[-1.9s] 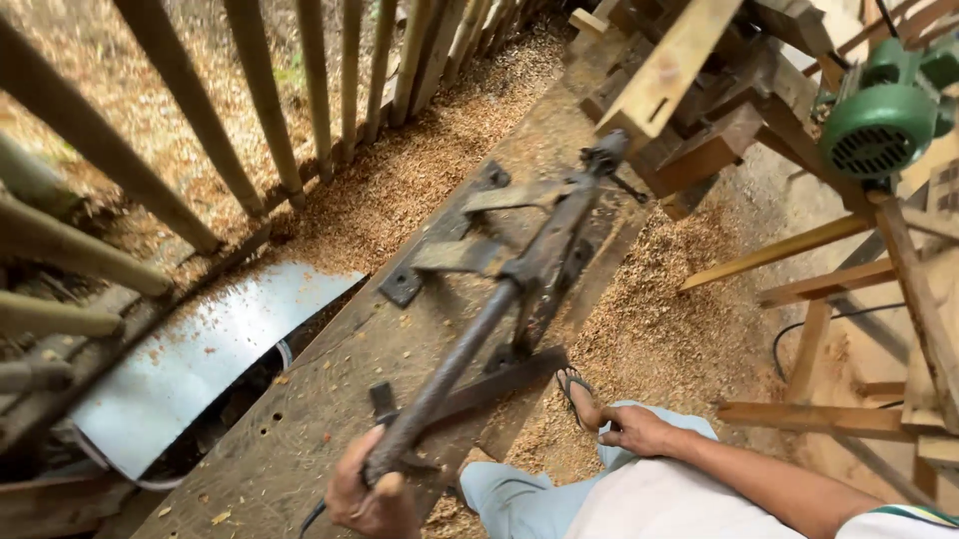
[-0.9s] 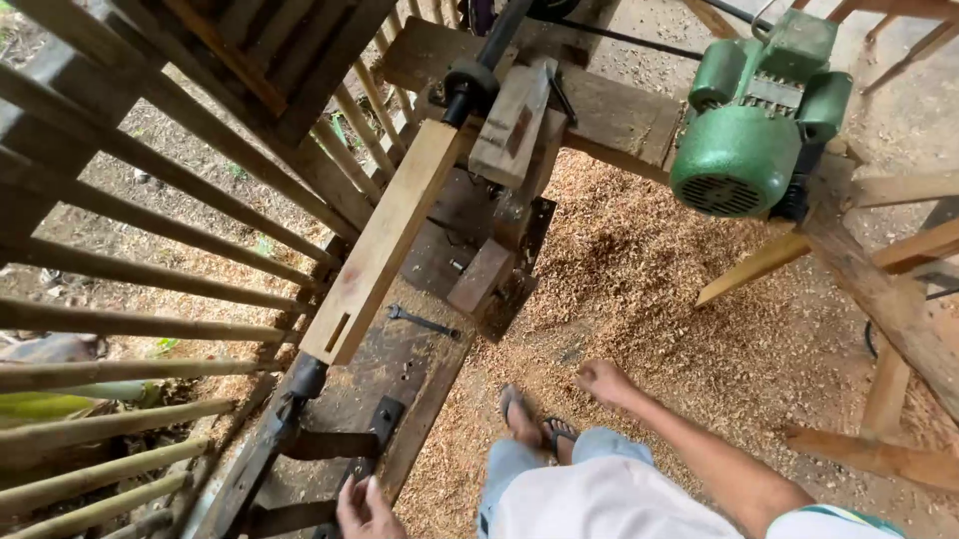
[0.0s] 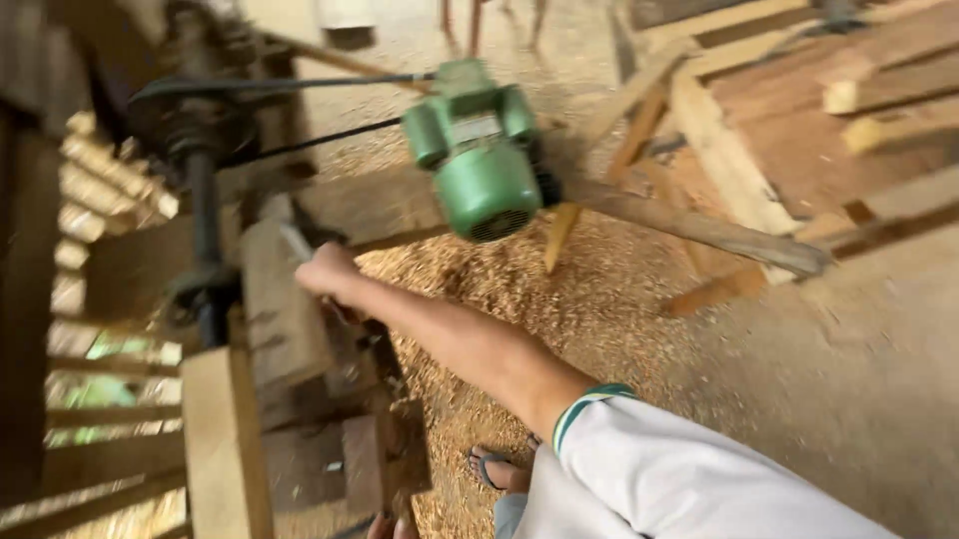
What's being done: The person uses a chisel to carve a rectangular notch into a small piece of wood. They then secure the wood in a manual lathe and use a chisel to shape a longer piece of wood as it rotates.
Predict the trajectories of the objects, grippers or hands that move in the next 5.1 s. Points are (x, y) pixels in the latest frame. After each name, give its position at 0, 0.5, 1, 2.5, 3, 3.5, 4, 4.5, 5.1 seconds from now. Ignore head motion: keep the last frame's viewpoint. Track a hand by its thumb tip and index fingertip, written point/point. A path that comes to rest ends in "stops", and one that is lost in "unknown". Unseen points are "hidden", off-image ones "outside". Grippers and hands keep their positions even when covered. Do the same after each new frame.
pale slotted wooden plank (tool rest): (285, 311) (285, 311) (285, 311) (373, 407) (327, 410) (288, 412) (339, 362) (332, 400) (307, 443)
metal try square: (294, 237) (580, 263) (742, 187) hidden hidden hidden hidden hidden hidden
right hand: (310, 278)/(320, 277) (608, 328)/(604, 307) (697, 252)/(707, 252) (381, 416)/(341, 431) unknown

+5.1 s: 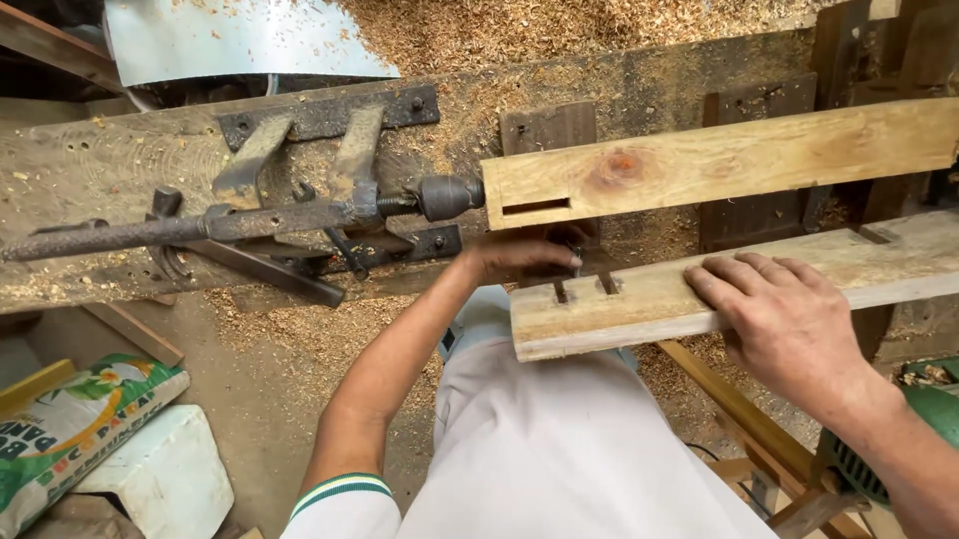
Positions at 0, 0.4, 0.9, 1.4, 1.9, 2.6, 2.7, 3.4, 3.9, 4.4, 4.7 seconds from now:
pale slotted wooden plank (tool rest): (734, 287) (730, 271) (736, 262) (743, 278) (743, 250) (741, 260) (747, 260) (738, 262) (791, 253) (811, 258) (801, 256)
left hand: (575, 261)/(586, 242) (560, 265)/(578, 247) (601, 293)/(593, 263) (776, 228)/(749, 231) (772, 208)/(753, 231) (775, 228)/(749, 222) (789, 231)/(767, 218) (757, 220)/(757, 224) (820, 296)/(787, 227) (794, 303)/(809, 223) (789, 299)/(792, 223)
right hand: (721, 318)/(690, 263) (684, 292)/(672, 256) (664, 284)/(658, 267) (669, 294)/(666, 276) (772, 313)/(923, 274) (753, 290)/(897, 277) (746, 294)/(889, 277) (749, 300)/(895, 283) (818, 328)/(850, 308) (741, 311)/(749, 305) (760, 313)/(752, 308)

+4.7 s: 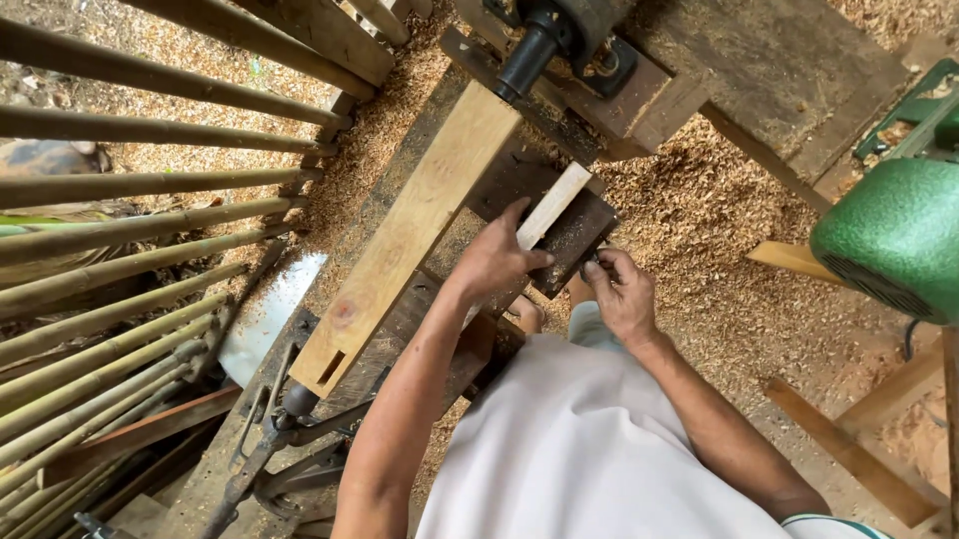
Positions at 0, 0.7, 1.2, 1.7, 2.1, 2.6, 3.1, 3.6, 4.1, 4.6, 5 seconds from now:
right hand: (591, 265)/(595, 258) (591, 258)/(595, 252) (595, 261)/(594, 262) (604, 264)/(595, 257) (606, 275)/(607, 251) (591, 293)/(573, 280) (588, 271)/(593, 259) (591, 258)/(581, 276) (597, 255)/(585, 278) stops

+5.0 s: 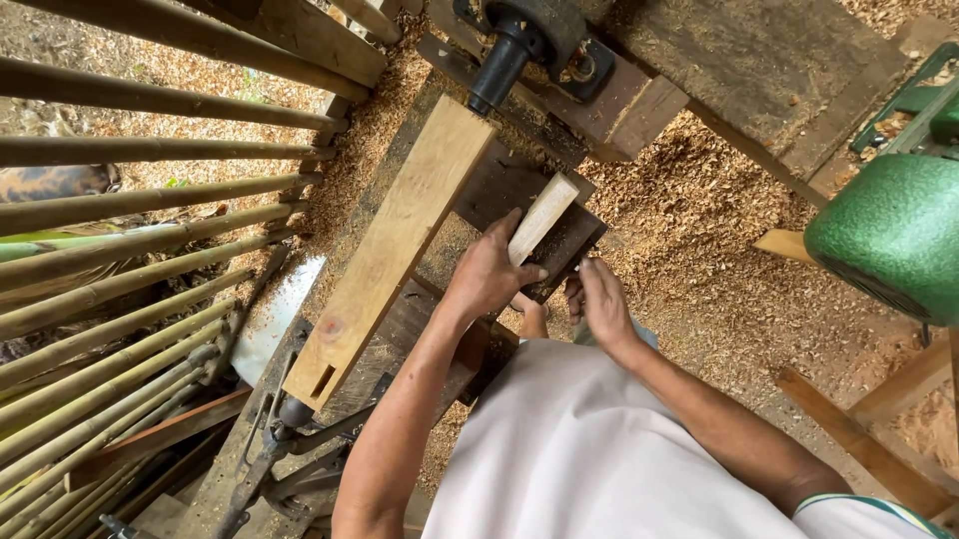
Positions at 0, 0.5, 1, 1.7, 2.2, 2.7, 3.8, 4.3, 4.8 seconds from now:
pale slotted wooden plank (tool rest): (530, 231) (534, 232) (534, 233) (524, 246) (524, 240) (520, 251) (484, 295) stops
left hand: (546, 277)/(514, 207) (547, 268)/(513, 212) (545, 265)/(520, 211) (547, 258)/(523, 214) (548, 259)/(521, 215) (542, 264)/(520, 219) (402, 366)/(417, 347) (408, 358)/(418, 344) (405, 358)/(418, 343)
right hand: (588, 263)/(575, 289) (583, 269)/(576, 278) (579, 270)/(579, 278) (593, 257)/(581, 279) (586, 266)/(580, 277) (585, 267)/(581, 282) (471, 422)/(475, 402) (469, 411)/(476, 393) (487, 382)/(480, 400)

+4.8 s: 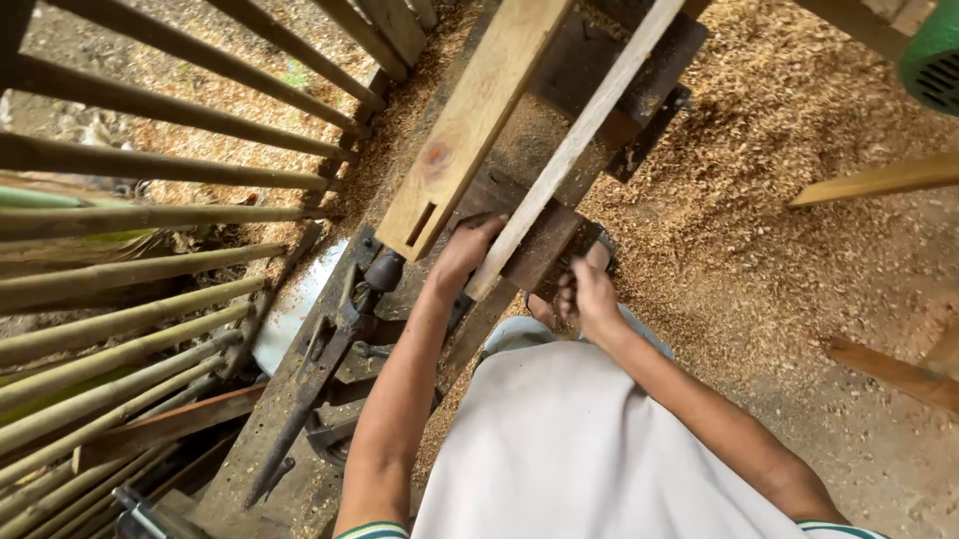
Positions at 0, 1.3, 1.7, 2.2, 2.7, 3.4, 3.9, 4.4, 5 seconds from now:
pale slotted wooden plank (tool rest): (577, 141) (566, 137) stops
left hand: (499, 214)/(503, 219) (498, 212)/(496, 213) (501, 211)/(502, 213) (500, 213)/(504, 214) (498, 207)/(500, 216) (492, 213)/(499, 214) (493, 214)/(496, 221) (494, 215)/(498, 215) (470, 287)/(476, 265)
right hand: (572, 258)/(563, 283) (559, 262)/(558, 263) (560, 274)/(572, 262) (557, 271)/(570, 257) (565, 268)/(565, 266) (555, 269)/(560, 263) (564, 255)/(556, 281) (560, 258)/(561, 277) (706, 2)/(698, 3)

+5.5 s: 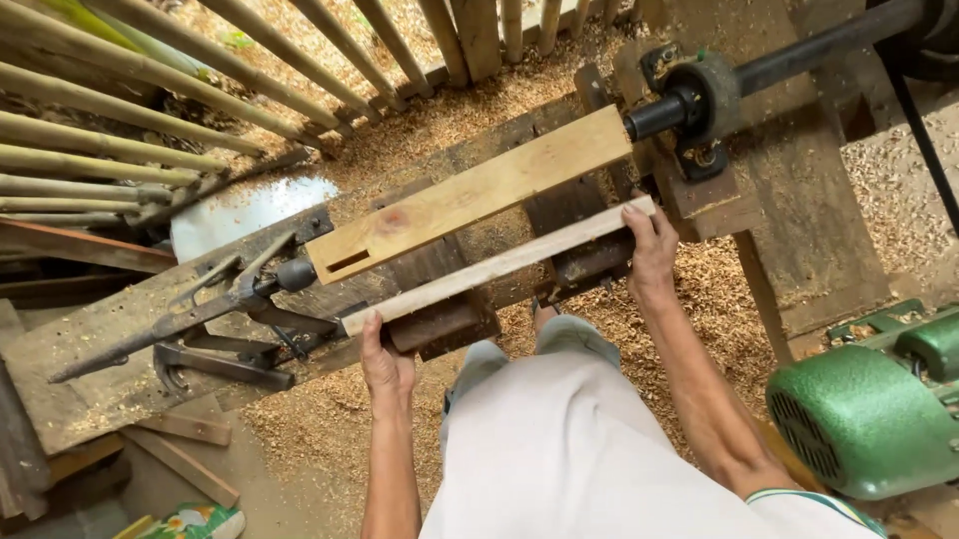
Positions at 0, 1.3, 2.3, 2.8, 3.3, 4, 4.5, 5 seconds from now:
pale slotted wooden plank (tool rest): (501, 265) (559, 266) (579, 264) (531, 256) (498, 257) (501, 255) stops
left hand: (376, 319)/(382, 307) (425, 357)/(423, 350) (467, 335)/(484, 320) (456, 334)/(488, 325) (443, 331)/(472, 322) (441, 336)/(469, 325) (442, 336)/(467, 325) (427, 346)/(450, 333)
right hand: (630, 219)/(631, 200) (643, 222)/(638, 195) (631, 197)/(661, 167) (627, 201)/(628, 182) (616, 212)/(611, 193) (619, 211)/(616, 189) stops

